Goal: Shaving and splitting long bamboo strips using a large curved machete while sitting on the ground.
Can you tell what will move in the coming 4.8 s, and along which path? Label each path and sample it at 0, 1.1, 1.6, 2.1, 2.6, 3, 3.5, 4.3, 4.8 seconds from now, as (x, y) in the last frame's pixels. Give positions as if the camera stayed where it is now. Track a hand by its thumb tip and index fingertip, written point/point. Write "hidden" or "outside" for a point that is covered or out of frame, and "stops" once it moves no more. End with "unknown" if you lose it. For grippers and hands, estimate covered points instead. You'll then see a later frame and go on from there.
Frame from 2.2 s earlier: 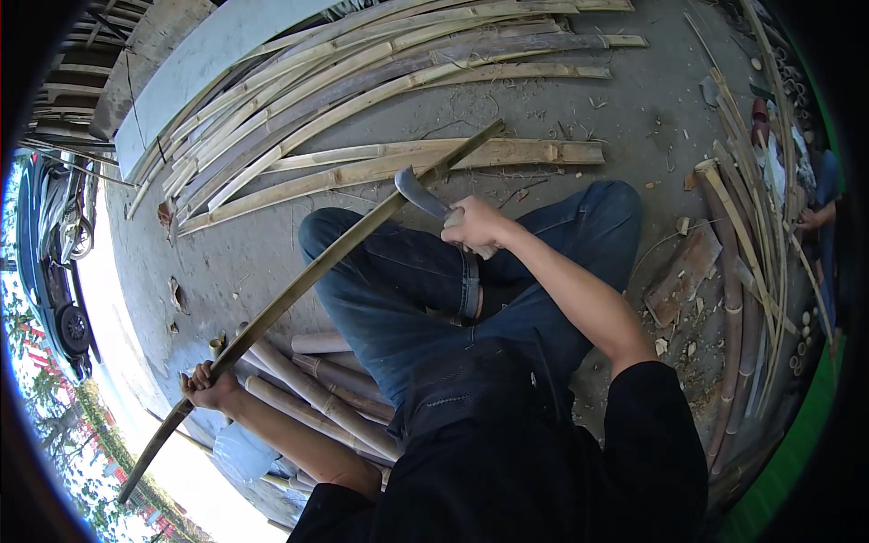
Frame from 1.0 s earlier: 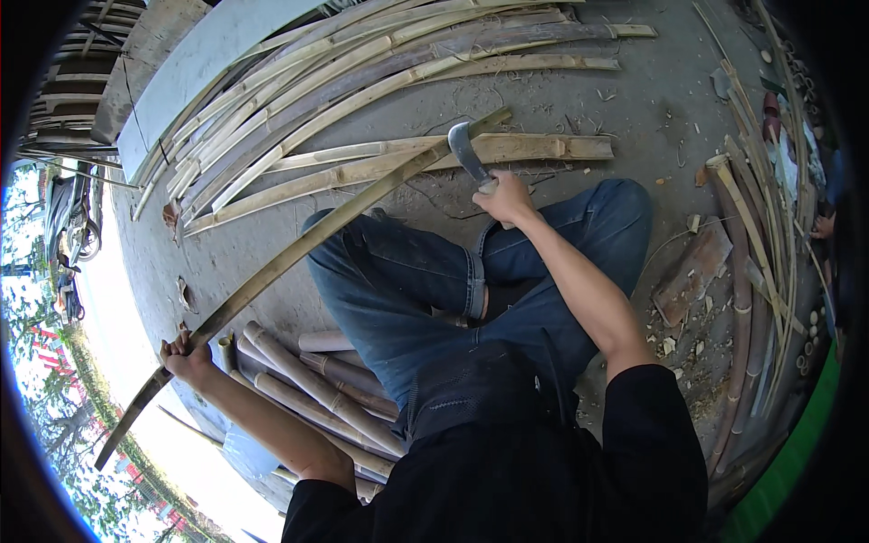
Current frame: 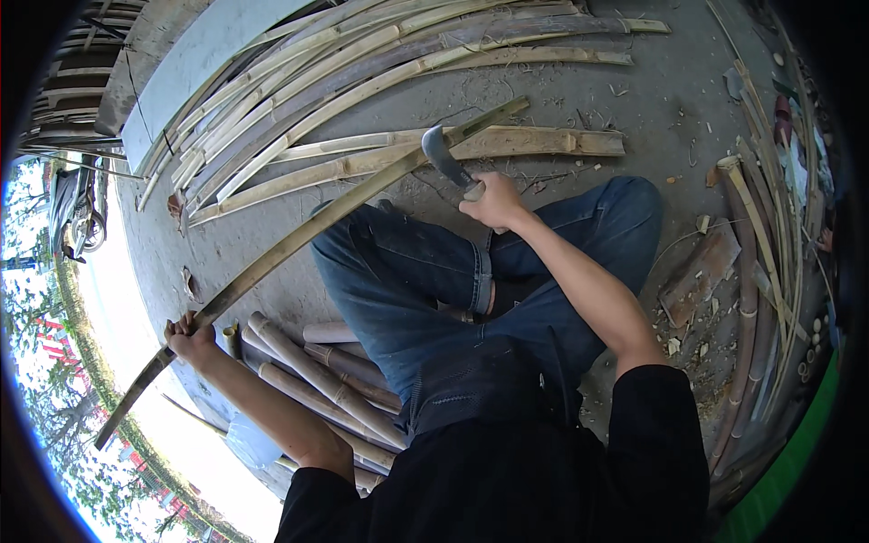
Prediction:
curved machete: (456, 172) (487, 156) (480, 164) (531, 140) (458, 187) (438, 199) (570, 110) (556, 128) (582, 118)
long bamboo strip: (312, 228) (339, 224) (355, 216) (348, 211) (349, 219) (351, 213) (376, 210) (370, 214) (366, 212)
left hand: (168, 319)/(177, 333) (207, 310)/(214, 321) (227, 294)/(230, 304) (216, 299)/(225, 308) (227, 301)/(238, 311) (229, 290)/(241, 298) (235, 305)/(253, 285) (244, 303)/(262, 282) (245, 299)/(265, 277)
right hand: (472, 187)/(481, 176) (501, 172)/(513, 162) (501, 182)/(509, 175) (517, 176)/(528, 178) (476, 203)/(486, 190) (456, 221)/(464, 198) (554, 131)/(563, 133) (539, 155)/(551, 154) (567, 140)/(579, 138)

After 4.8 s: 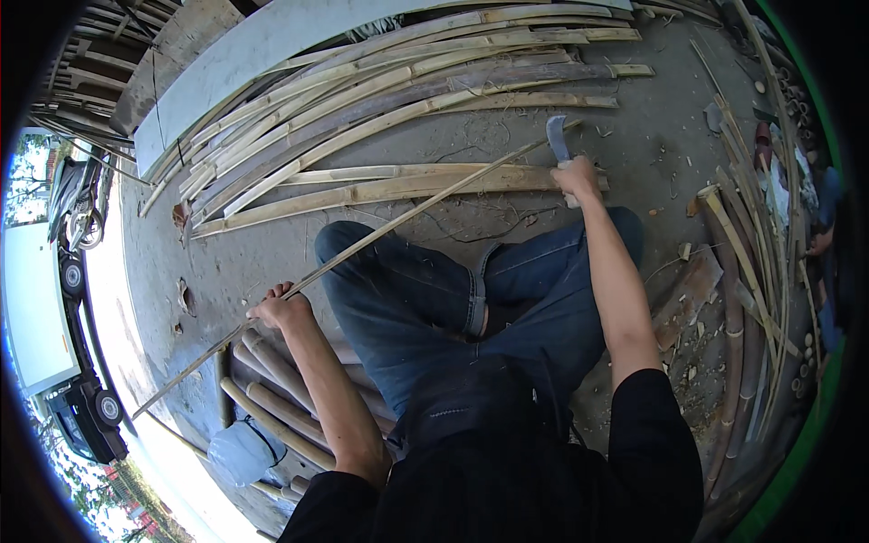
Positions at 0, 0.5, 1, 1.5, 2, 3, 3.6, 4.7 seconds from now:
curved machete: (562, 153) (502, 158) (427, 210) (432, 218) (468, 176) (434, 188) (544, 167) (612, 155)
long bamboo strip: (364, 242) (369, 236) (368, 232) (361, 225) (359, 230) (372, 233) (376, 205) (395, 209)
left hand: (244, 316)/(266, 296) (242, 318)/(264, 299) (244, 305)/(260, 283) (248, 291)/(259, 270) (247, 297)/(258, 280) (245, 314)/(261, 304) (293, 231)/(313, 219) (199, 297)/(220, 292)
right hand: (548, 174)/(560, 173) (498, 189)/(510, 185) (445, 231)/(458, 216) (445, 236)/(459, 220) (469, 204)/(482, 197) (441, 231)/(449, 214) (532, 184)/(543, 186) (593, 173)/(604, 172)

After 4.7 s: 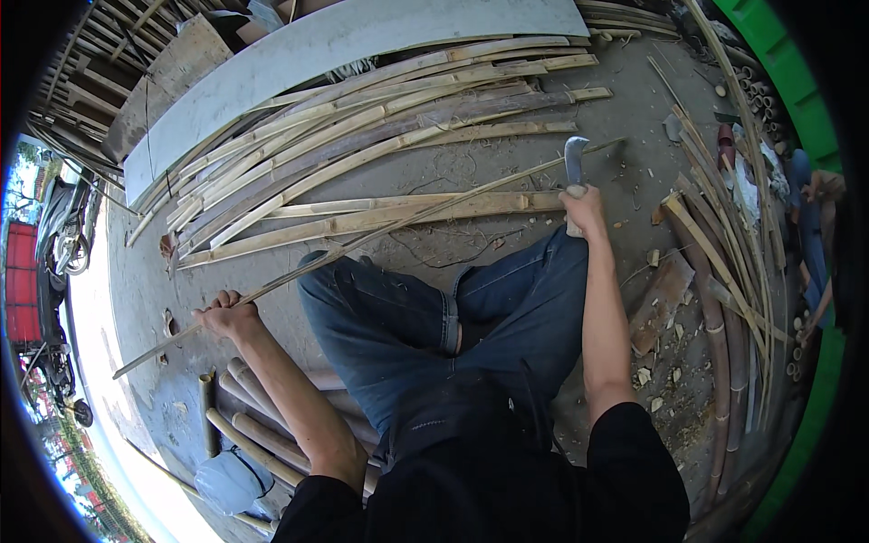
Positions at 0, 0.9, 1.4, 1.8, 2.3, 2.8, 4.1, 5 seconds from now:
curved machete: (574, 176) (391, 248) (446, 220) (533, 185) (534, 171) (438, 223) (360, 286) (496, 200)
long bamboo strip: (373, 236) (368, 242) (379, 232) (373, 238) (359, 247) (355, 256) (333, 279) (358, 265)
left hand: (189, 313)/(209, 310) (221, 313)/(228, 307) (188, 309)/(207, 314) (183, 310)/(206, 318) (177, 325)/(196, 334) (181, 334)/(198, 340) (183, 348)/(206, 355) (212, 335)/(228, 343)
right hand: (557, 194)/(569, 193) (410, 270)/(427, 245) (459, 254)/(475, 240) (514, 212)/(526, 214) (517, 193)/(531, 190) (440, 252)/(456, 239) (383, 308)/(399, 282) (476, 231)/(495, 216)

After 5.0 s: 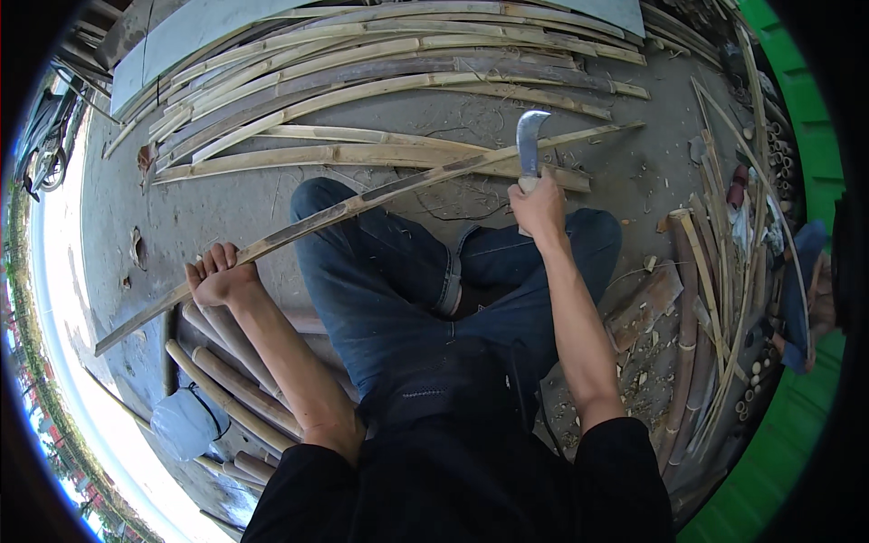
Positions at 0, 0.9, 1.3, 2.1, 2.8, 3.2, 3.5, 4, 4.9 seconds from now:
curved machete: (530, 166) (411, 194) (590, 139) (553, 179) (548, 124) (604, 137) (465, 153) (469, 160) (549, 131)
long bamboo strip: (364, 202) (375, 178) (374, 180) (357, 140) (362, 152) (372, 171) (368, 175) (356, 189) (373, 189)
left hand: (185, 265)/(202, 276) (139, 282)/(152, 294) (144, 276)/(158, 289) (99, 248)/(118, 243) (123, 259)/(130, 247) (160, 242)/(161, 238) (153, 271)/(154, 269) (165, 272)/(171, 270) (181, 269)/(184, 271)
right hand: (501, 192)/(523, 182) (425, 223)/(443, 198) (576, 155)/(582, 155) (542, 204)/(550, 196) (537, 147)/(547, 139) (584, 142)/(592, 144) (464, 171)/(475, 161) (479, 178)/(491, 168) (528, 155)/(540, 152)

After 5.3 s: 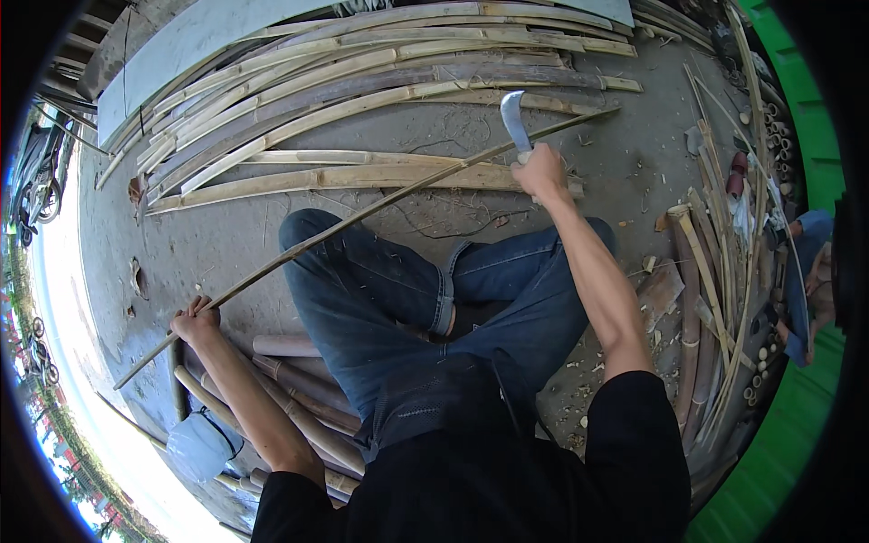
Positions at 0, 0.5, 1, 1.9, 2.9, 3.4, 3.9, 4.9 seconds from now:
curved machete: (521, 138) (470, 184) (542, 155) (483, 176) (552, 158) (459, 191) (512, 165) (476, 156)
long bamboo strip: (360, 216) (354, 217) (347, 216) (393, 188) (381, 202) (371, 203) (373, 202) (390, 193)
left hand: (182, 309)/(183, 314) (175, 317)/(178, 318) (171, 309)/(175, 312) (211, 255)/(225, 251) (208, 265)/(216, 273) (199, 273)/(208, 282) (228, 253)/(238, 262) (235, 248)/(241, 259)
right hand: (510, 172)/(522, 164) (461, 207)/(477, 197) (517, 183)/(527, 182) (483, 205)/(494, 198) (524, 177)/(535, 178) (478, 204)/(491, 195) (467, 203)/(481, 201) (471, 184)/(486, 177)

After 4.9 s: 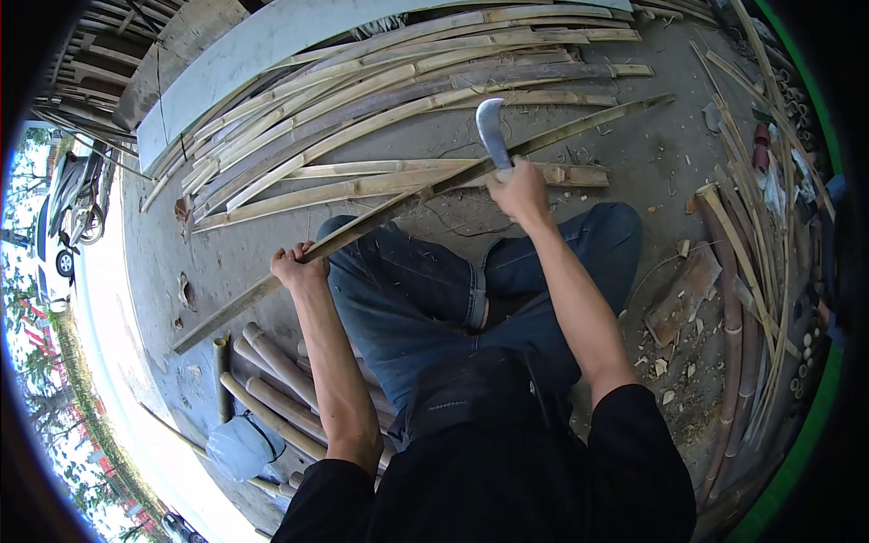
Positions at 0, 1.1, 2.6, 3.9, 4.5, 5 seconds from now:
curved machete: (498, 153) (457, 203) (567, 176) (572, 129) (547, 143) (544, 147)
long bamboo strip: (424, 194) (405, 188) (399, 181) (399, 202) (401, 207) (405, 209)
left hand: (280, 248)/(286, 257) (230, 261)/(244, 281) (204, 266)/(211, 283) (214, 294)/(217, 312) (223, 297)/(225, 313) (229, 301)/(229, 316)
right hand: (496, 179)/(510, 172) (475, 221)/(487, 203) (555, 198)/(569, 184) (548, 159)/(558, 163) (541, 165)/(553, 166) (540, 170)/(550, 173)

